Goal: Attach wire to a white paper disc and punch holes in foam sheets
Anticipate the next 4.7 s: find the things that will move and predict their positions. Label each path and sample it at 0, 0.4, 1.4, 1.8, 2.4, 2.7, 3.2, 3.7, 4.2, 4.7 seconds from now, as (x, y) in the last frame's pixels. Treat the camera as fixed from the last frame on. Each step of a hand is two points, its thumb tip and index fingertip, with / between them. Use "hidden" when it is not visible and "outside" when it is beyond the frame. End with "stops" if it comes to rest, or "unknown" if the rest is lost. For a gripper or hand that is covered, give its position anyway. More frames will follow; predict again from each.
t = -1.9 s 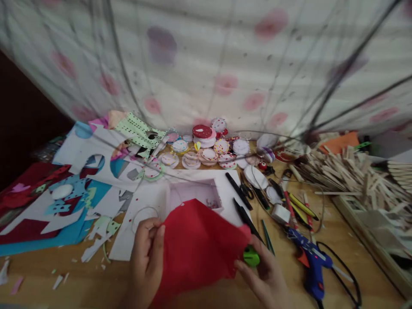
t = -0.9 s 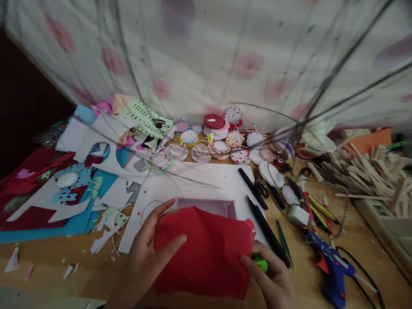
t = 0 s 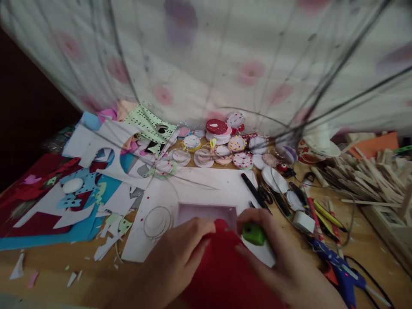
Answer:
red foam sheet: (222, 273) (216, 272) (243, 271) (242, 299) (243, 279) (240, 281) (233, 281) (227, 284) (228, 288) (228, 288)
green hole punch: (254, 233) (214, 258) outside (183, 258) (200, 236) (201, 241) (200, 241) (202, 241) (201, 248) (201, 250)
left hand: (204, 240)/(216, 235) (211, 274)/(210, 239) outside/(227, 303) (185, 263)/(191, 254) (199, 242)/(204, 227) (197, 255)/(204, 231) (195, 252)/(203, 229) (199, 254)/(207, 232) (198, 256)/(211, 242) (199, 262)/(213, 243)
right hand: (243, 242)/(237, 229) (221, 274)/(207, 253) (265, 243)/(264, 251) (241, 274)/(234, 270) (228, 228)/(224, 232) (228, 230)/(223, 232) (228, 236)/(224, 235) (223, 239)/(218, 238) (223, 243)/(216, 248) (225, 242)/(217, 247)

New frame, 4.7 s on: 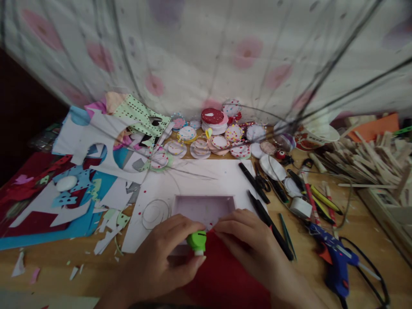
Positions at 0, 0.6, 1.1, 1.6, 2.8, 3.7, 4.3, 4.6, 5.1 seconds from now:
red foam sheet: (224, 276) (224, 277) (225, 277) (223, 271) (218, 283) (207, 266) (206, 272) (206, 270) (208, 273)
green hole punch: (197, 241) (198, 242) (203, 236) (200, 223) (206, 229) (273, 213) (219, 220) (215, 226) (214, 221)
left hand: (195, 253)/(209, 233) (198, 252)/(210, 231) (205, 248)/(210, 218) (203, 222)/(205, 215) (215, 242)/(207, 214) (182, 239)/(182, 225) (194, 232)/(188, 249) (192, 230)/(193, 244) (194, 236)/(198, 246)
right hand: (221, 232)/(213, 237) (221, 233)/(212, 236) (218, 230)/(213, 232) (219, 214)/(218, 225) (208, 239)/(207, 230) (274, 215)/(269, 194) (210, 228)/(206, 214) (206, 231)/(201, 227) (211, 241)/(201, 212)

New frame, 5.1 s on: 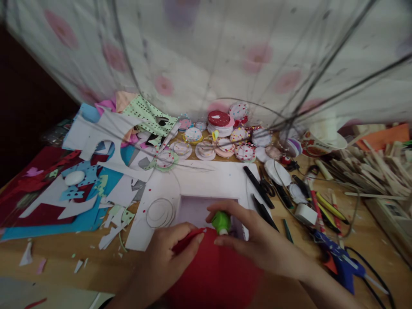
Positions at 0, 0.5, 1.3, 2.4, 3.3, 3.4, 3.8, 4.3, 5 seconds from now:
green hole punch: (221, 222) (216, 230) (219, 228) (214, 231) (214, 214) (213, 214) (217, 209) (212, 215) (215, 217)
left hand: (201, 235)/(204, 246) (201, 233)/(206, 243) (200, 230)/(196, 242) (202, 234)/(204, 246) (197, 226)/(201, 227) (198, 226)/(202, 226) (198, 227)/(200, 227) (196, 223)/(198, 222) (197, 223)/(202, 226)
right hand: (218, 241)/(209, 212) (214, 252)/(204, 219) (215, 248)/(218, 238) (210, 256)/(209, 239) (216, 208)/(213, 223) (215, 210)/(212, 221) (217, 208)/(214, 213) (210, 212)/(213, 224) (212, 226)/(208, 220)

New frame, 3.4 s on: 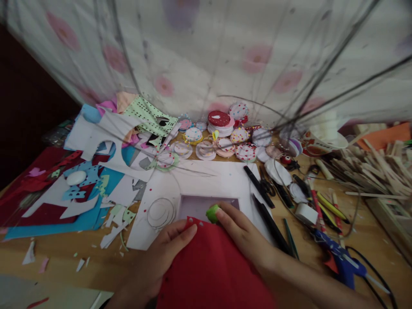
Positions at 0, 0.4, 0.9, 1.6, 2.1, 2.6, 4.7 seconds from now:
red foam sheet: (211, 268) (209, 268) (208, 266) (211, 266) (215, 266) (219, 269) (225, 295)
green hole punch: (214, 213) (218, 208) (212, 214) (215, 216) (213, 223) (212, 227) (214, 206)
left hand: (198, 225)/(202, 225) (198, 226)/(201, 226) (197, 222)/(199, 221) (198, 222)/(203, 225) (197, 226)/(202, 223) (196, 230)/(202, 226) (188, 257)/(190, 260)
right hand: (215, 209)/(212, 221) (217, 207)/(215, 212) (211, 211)/(213, 223) (212, 224)/(208, 219) (209, 236)/(208, 229) (209, 248)/(209, 234) (210, 209)/(210, 213)

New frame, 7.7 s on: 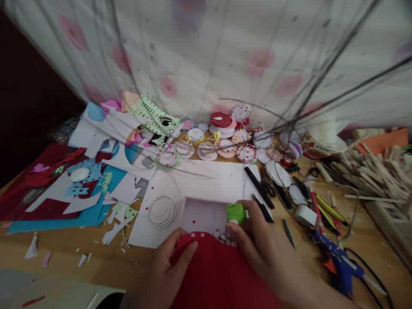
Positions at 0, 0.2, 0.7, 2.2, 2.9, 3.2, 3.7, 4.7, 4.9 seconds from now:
red foam sheet: (216, 275) (216, 275) (225, 276) (212, 269) (218, 283) (225, 282) (223, 275) (211, 277) (213, 278)
green hole punch: (236, 214) (237, 213) (229, 210) (211, 225) (214, 230) (216, 232) (216, 229) (210, 226) (211, 224)
left hand: (194, 240)/(190, 237) (193, 246)/(194, 238) (197, 241)/(192, 249) (194, 232)/(195, 229) (197, 234)/(202, 237) (202, 235)/(207, 239) (199, 231)/(207, 233) (215, 249)/(210, 205) (227, 250)/(219, 214)
right hand: (230, 222)/(232, 215) (229, 222)/(231, 211) (228, 219)/(224, 215) (210, 220)/(217, 235) (213, 245)/(215, 239) (216, 249)/(217, 239) (216, 248)/(215, 237) (209, 240)/(201, 230) (215, 235)/(199, 227)

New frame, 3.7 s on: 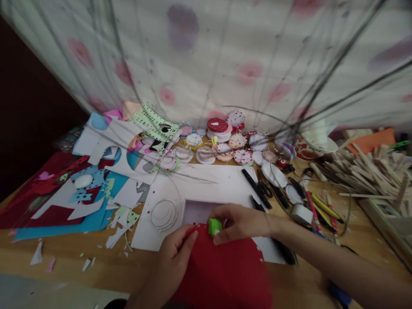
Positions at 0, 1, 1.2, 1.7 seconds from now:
red foam sheet: (222, 270) (210, 271) (212, 272) (213, 269)
left hand: (199, 230)/(206, 232) (213, 244)/(208, 205) (224, 245)/(217, 213) (214, 246)/(214, 218)
right hand: (214, 245)/(214, 236) (208, 238)/(201, 230) (214, 234)/(199, 227) (211, 237)/(207, 227)

